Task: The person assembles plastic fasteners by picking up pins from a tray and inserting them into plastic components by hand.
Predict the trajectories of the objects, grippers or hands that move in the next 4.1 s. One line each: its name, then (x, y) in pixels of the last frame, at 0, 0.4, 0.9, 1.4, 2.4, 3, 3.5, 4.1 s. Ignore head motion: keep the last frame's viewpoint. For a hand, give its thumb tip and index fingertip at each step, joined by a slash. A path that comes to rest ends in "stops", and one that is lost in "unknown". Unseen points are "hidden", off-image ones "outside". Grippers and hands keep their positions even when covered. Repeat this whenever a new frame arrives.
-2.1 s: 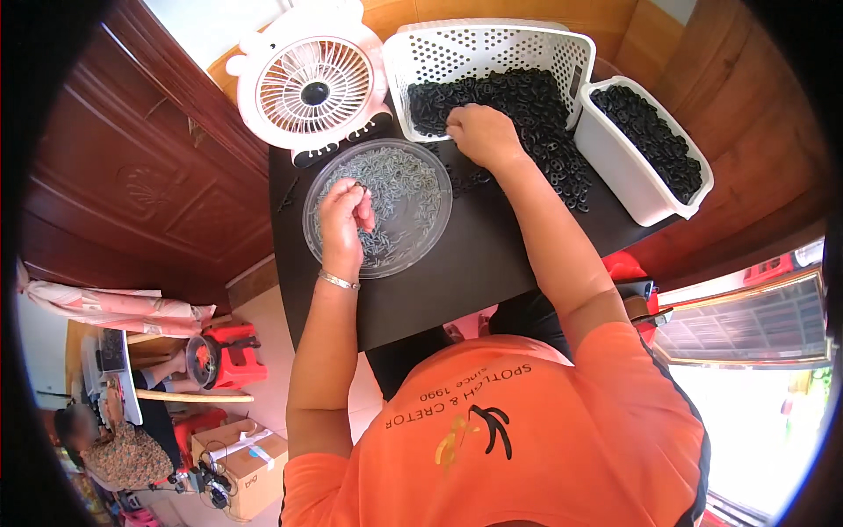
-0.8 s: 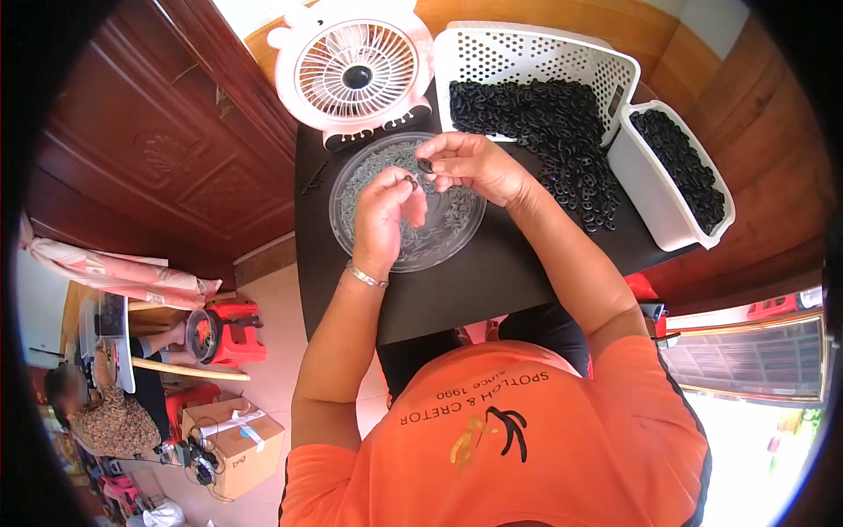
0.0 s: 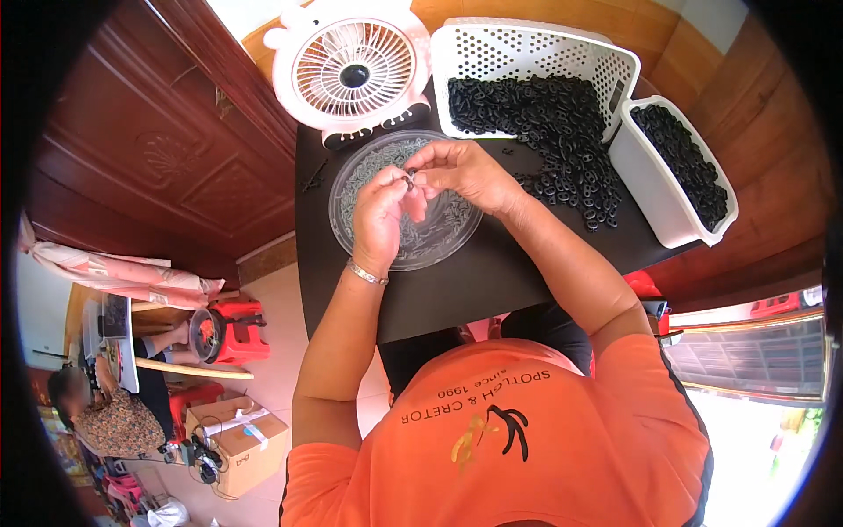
right hand: (419, 178)/(409, 171) (426, 164)/(414, 156) (425, 170)/(415, 163) (420, 176)/(409, 168) (413, 196)/(403, 168) (408, 199)/(404, 170) (407, 198)/(404, 177) (486, 115)/(494, 98)

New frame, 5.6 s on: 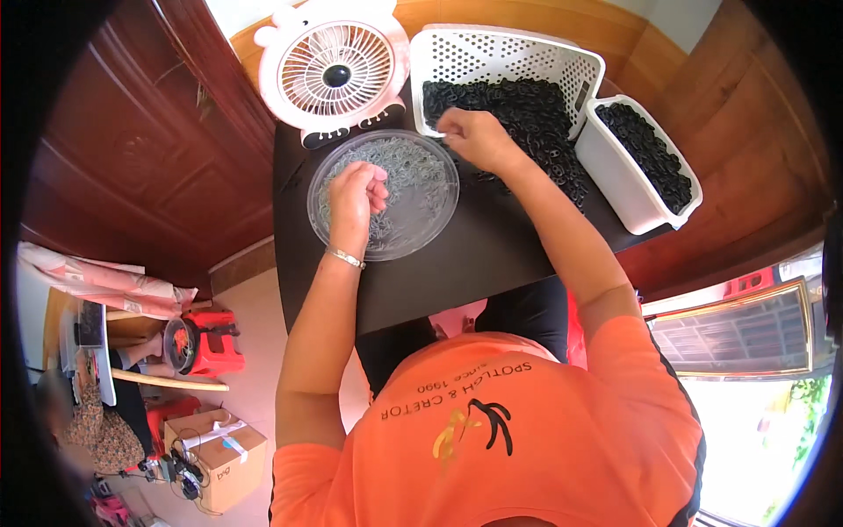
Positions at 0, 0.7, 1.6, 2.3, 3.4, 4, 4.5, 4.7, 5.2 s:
small black plastic clip part: (441, 137) (369, 169) (367, 163) (351, 163) (330, 159) (355, 162) (350, 162) (353, 164) (368, 167)
left hand: (369, 168)/(381, 176) (365, 170)/(370, 177) (369, 167)/(372, 169) (346, 164)/(355, 168) (327, 160)/(334, 163) (350, 164)/(358, 168) (347, 164)/(354, 169) (348, 163)/(356, 168) (361, 167)/(368, 171)
right hand: (452, 136)/(447, 130) (395, 166)/(394, 162) (411, 202)/(407, 198) (391, 193)/(386, 187) (389, 202)/(382, 198) (394, 179)/(397, 175) (396, 196)/(402, 192) (394, 185)/(395, 181) (390, 160)/(401, 175)

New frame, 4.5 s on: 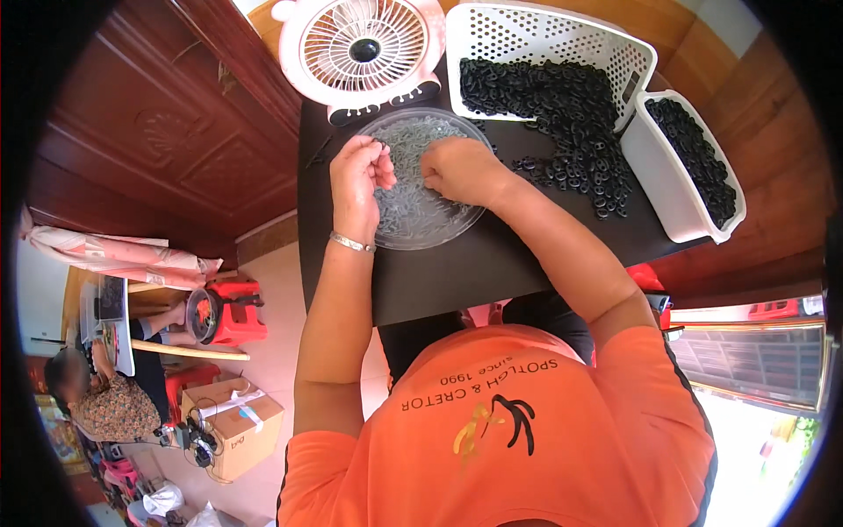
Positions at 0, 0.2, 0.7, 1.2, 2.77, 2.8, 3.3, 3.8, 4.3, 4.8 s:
small black plastic clip part: (379, 144) (382, 145) (399, 149) (404, 152) (410, 156) (410, 155) (401, 148) (409, 153) (408, 154) (422, 156)
black plastic ring: hidden hidden hidden hidden hidden hidden hidden hidden (476, 114) (432, 141)
left hand: (375, 145)/(383, 150) (377, 144)/(385, 150) (390, 149)/(398, 154) (398, 151)/(406, 157) (410, 158)/(415, 171) (410, 159)/(415, 171) (399, 150)/(405, 160) (406, 155)/(410, 166) (405, 155)/(412, 167) (414, 156)/(420, 163)
right hand: (428, 180)/(434, 175) (426, 169)/(428, 164) (422, 143)/(435, 159) (421, 137)/(426, 150) (414, 148)/(426, 153) (412, 149)/(424, 153) (537, 119)/(534, 119) (524, 126)/(524, 122) (481, 117)/(483, 118) (438, 136)/(434, 136)

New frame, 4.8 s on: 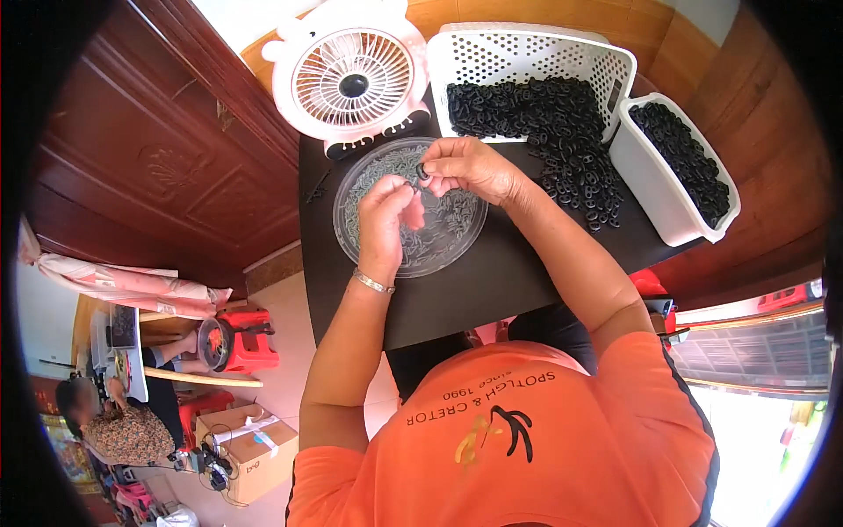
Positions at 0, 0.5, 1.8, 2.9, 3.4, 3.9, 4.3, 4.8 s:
small black plastic clip part: (414, 187) (424, 193) (404, 187) stops
black plastic ring: (423, 171) (417, 170) (410, 170) (403, 177) (411, 171) (405, 178) (399, 179) (406, 184)
right hand: (427, 166)/(424, 166) (422, 166)/(414, 163) (419, 169)/(415, 163) (414, 176)/(405, 169) (420, 172)/(410, 166) (414, 179)/(409, 172) (410, 186)/(403, 176) (413, 204)/(408, 179)

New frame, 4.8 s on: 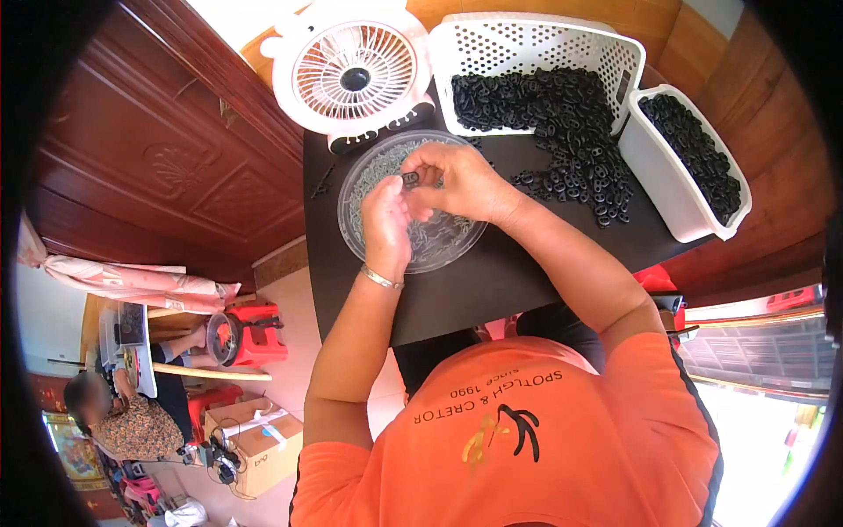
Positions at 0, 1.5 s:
right hand: (418, 199)/(413, 173) (438, 154)/(441, 134)

